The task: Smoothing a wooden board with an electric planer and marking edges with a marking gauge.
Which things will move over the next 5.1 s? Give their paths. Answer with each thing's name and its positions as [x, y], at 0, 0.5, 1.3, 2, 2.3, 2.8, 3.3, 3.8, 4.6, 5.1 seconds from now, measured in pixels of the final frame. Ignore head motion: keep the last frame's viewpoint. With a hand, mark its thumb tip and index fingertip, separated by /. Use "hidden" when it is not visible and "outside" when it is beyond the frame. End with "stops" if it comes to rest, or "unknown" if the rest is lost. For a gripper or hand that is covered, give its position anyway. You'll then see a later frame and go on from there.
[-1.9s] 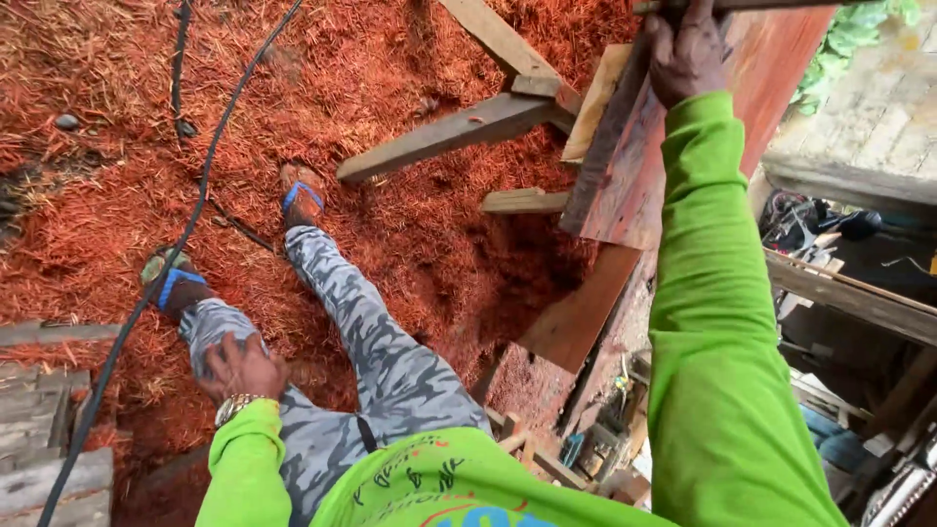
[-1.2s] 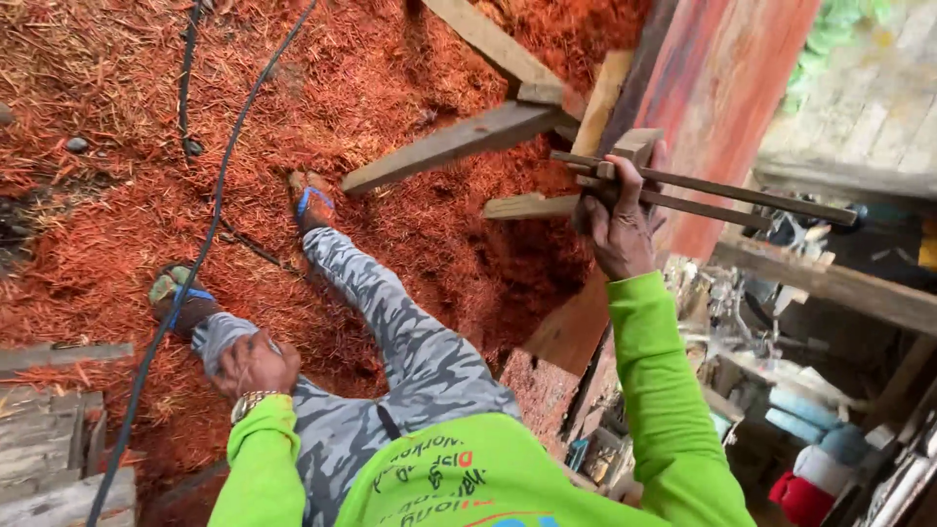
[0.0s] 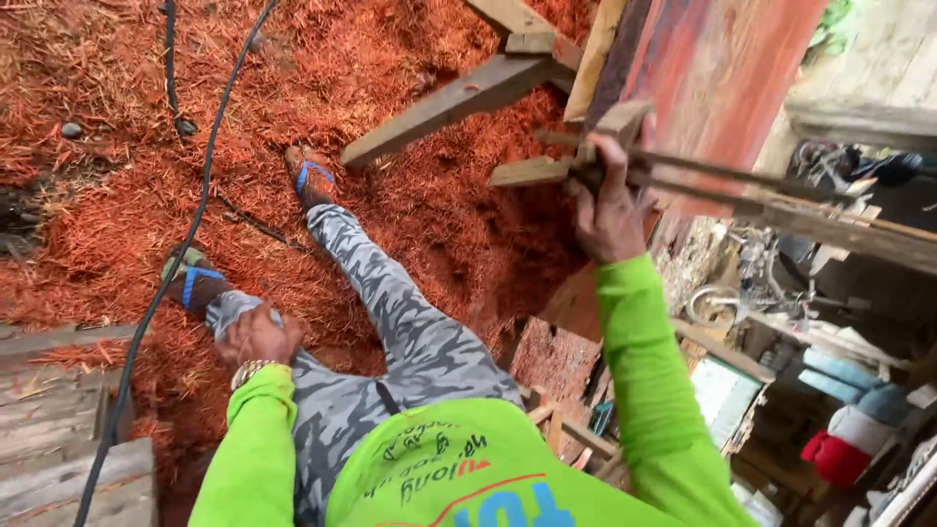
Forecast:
wooden marking gauge with two rods: [615, 158] [609, 178] outside outside outside outside outside outside outside outside
left hand: [290, 327]/[271, 310] [276, 319]/[261, 305] [288, 287]/[267, 273] [319, 294]/[287, 285] [293, 308]/[266, 287] [580, 68]/outside outside outside outside outside
right hand: [571, 181]/[587, 140] [576, 187]/[592, 142] [623, 25]/outside outside outside outside outside outside outside outside

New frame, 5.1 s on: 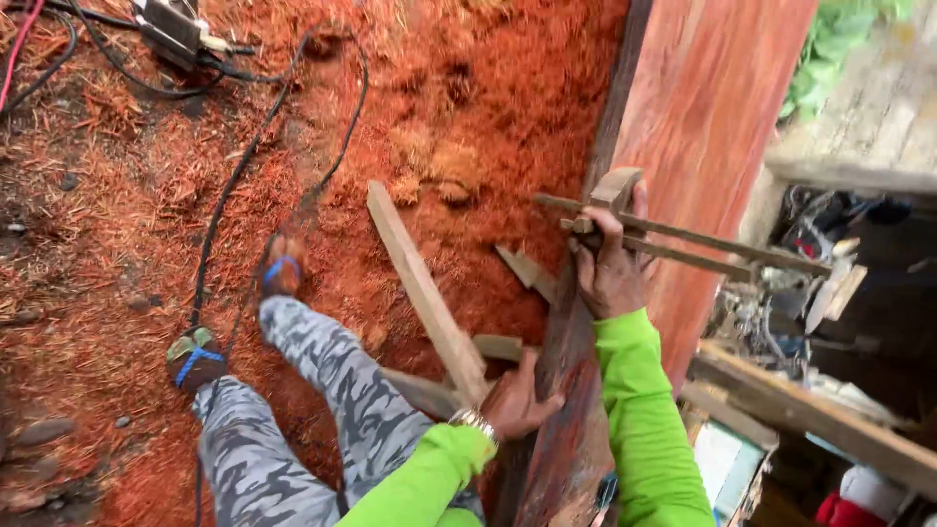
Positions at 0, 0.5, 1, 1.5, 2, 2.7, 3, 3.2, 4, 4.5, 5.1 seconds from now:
wooden marking gauge with two rods: [609, 220] outside [658, 48] outside outside outside outside outside outside outside outside
left hand: [558, 390]/[542, 355] [558, 375]/[532, 330] [628, 208]/[585, 134] [656, 67]/[626, 40] [653, 45]/[618, 22] [657, 51]/[634, 38] [651, 55]/[624, 45] [655, 57]/[608, 50] outside outside outside
right hand: [580, 225]/[590, 200] outside [615, 58]/[631, 27] outside outside outside outside outside outside outside outside

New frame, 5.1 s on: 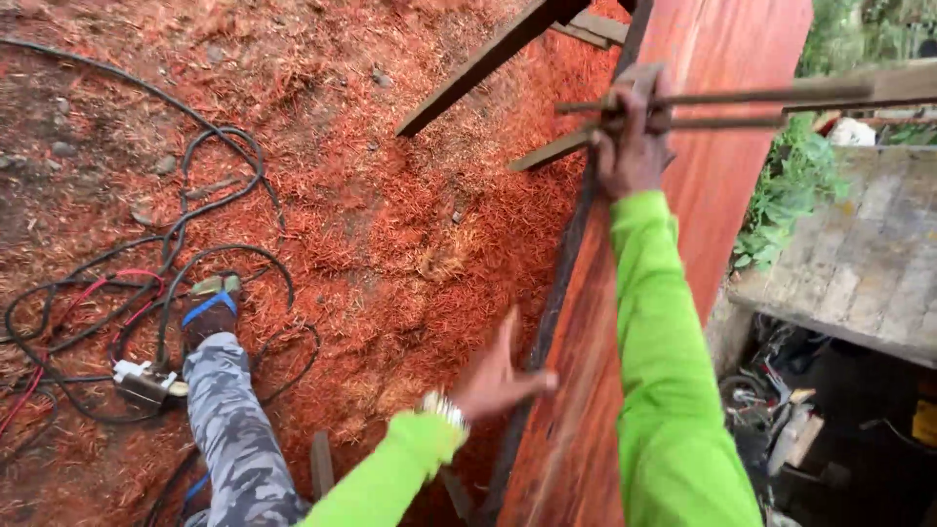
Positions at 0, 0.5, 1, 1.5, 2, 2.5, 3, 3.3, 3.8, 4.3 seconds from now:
wooden marking gauge with two rods: [632, 108] outside [632, 108] [649, 37] [661, 15] [770, 24] [727, 193] [714, 213] stops
large reddish wooden slab: [681, 212] [681, 212] [681, 212] [681, 212] [681, 212] [681, 212] [681, 212] [681, 212] [692, 156] [676, 149]
left hand: [556, 379]/[512, 310] [576, 297]/[551, 265] [575, 305]/[540, 272] [574, 306]/[540, 272] [596, 264]/[568, 256] [677, 90]/[625, 84] outside outside outside outside
right hand: [598, 128]/[616, 90] [636, 9]/outside [593, 136]/[608, 94] [608, 60]/[629, 13] [624, 39]/[638, 0] [779, 24]/[800, 22] [762, 199]/[751, 201] [737, 258]/[724, 262] [752, 237]/[737, 248] [733, 213]/[711, 240]

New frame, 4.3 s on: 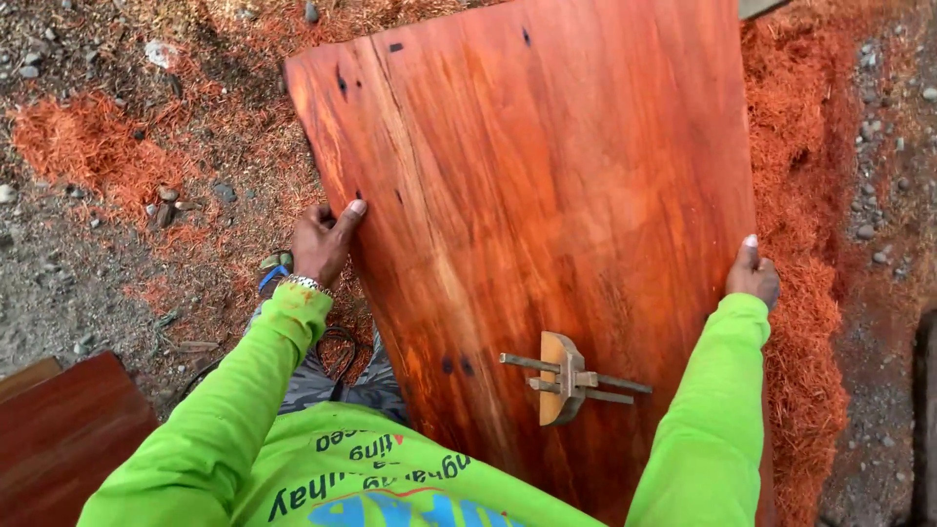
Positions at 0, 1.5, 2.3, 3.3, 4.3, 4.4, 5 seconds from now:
wooden marking gauge with two rods: [564, 379] [514, 334] [230, 103] [285, 190] [245, 57] [282, 106] [445, 113]
left hand: [357, 207]/[343, 212] [315, 174]/[319, 157] [301, 411]/[298, 394] [299, 403]/[296, 388] [301, 403]/[299, 386] [302, 401]/[300, 385] [211, 427]/[211, 412]
right hand: [751, 237]/[747, 268] [519, 340]/[530, 300] [252, 128]/[193, 101] [300, 211]/[254, 194] [275, 99]/[216, 70] [291, 118]/[234, 96] [420, 85]/[442, 52]

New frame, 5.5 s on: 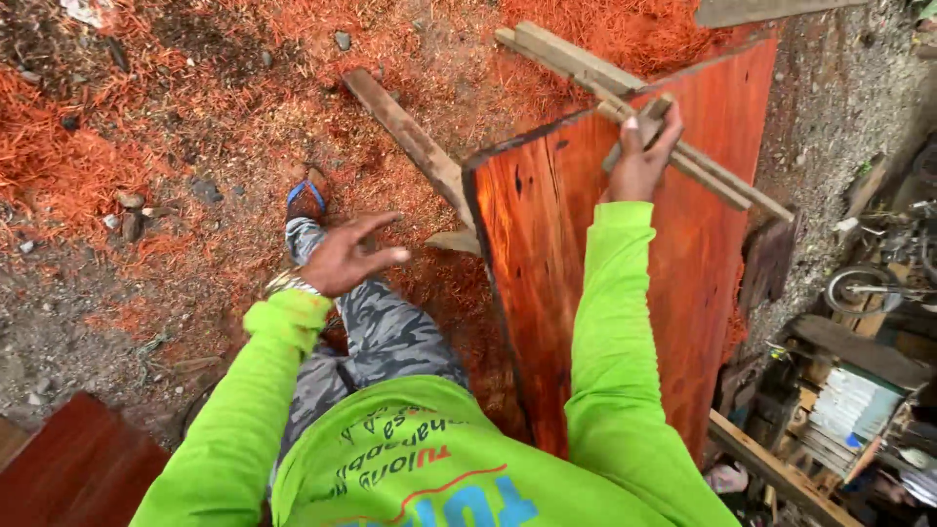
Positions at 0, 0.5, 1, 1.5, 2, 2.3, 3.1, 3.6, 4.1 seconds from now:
wooden marking gauge with two rods: [644, 132] [612, 93] [556, 108] [537, 107] [549, 113] [643, 87] [481, 113] [495, 111] [503, 107]
left hand: [402, 259]/[397, 213] [458, 219]/[466, 194] outside/[1, 125] [65, 129]/[81, 102] [484, 184]/[493, 178] [490, 208]/[472, 209] [475, 182]/[483, 185] [481, 210]/[487, 202] [477, 193]/[482, 191]
right hand: [633, 123]/[671, 94] [587, 107]/[628, 62] [528, 125]/[561, 79] [496, 120]/[535, 91] [512, 119]/[551, 101] [609, 97]/[651, 67] [441, 121]/[480, 100] [459, 119]/[489, 96] [480, 106]/[512, 76]

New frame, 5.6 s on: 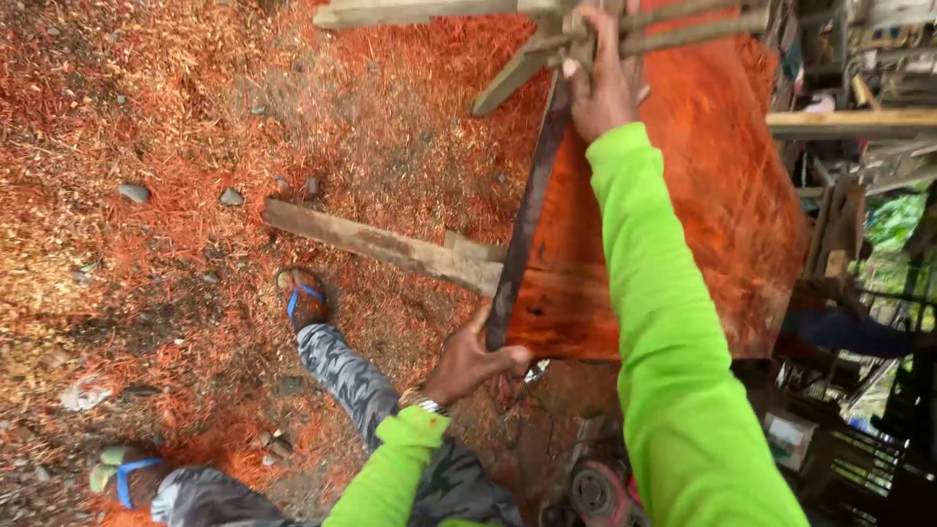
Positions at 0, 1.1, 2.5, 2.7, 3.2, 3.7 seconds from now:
wooden marking gauge with two rods: [597, 35] hidden [581, 103] [537, 209] [546, 210] outside
left hand: [525, 358]/[505, 302] [525, 269]/[522, 244] [528, 326]/[504, 265] [525, 366]/[512, 324] [530, 355]/[514, 351] [520, 364]/[503, 308]

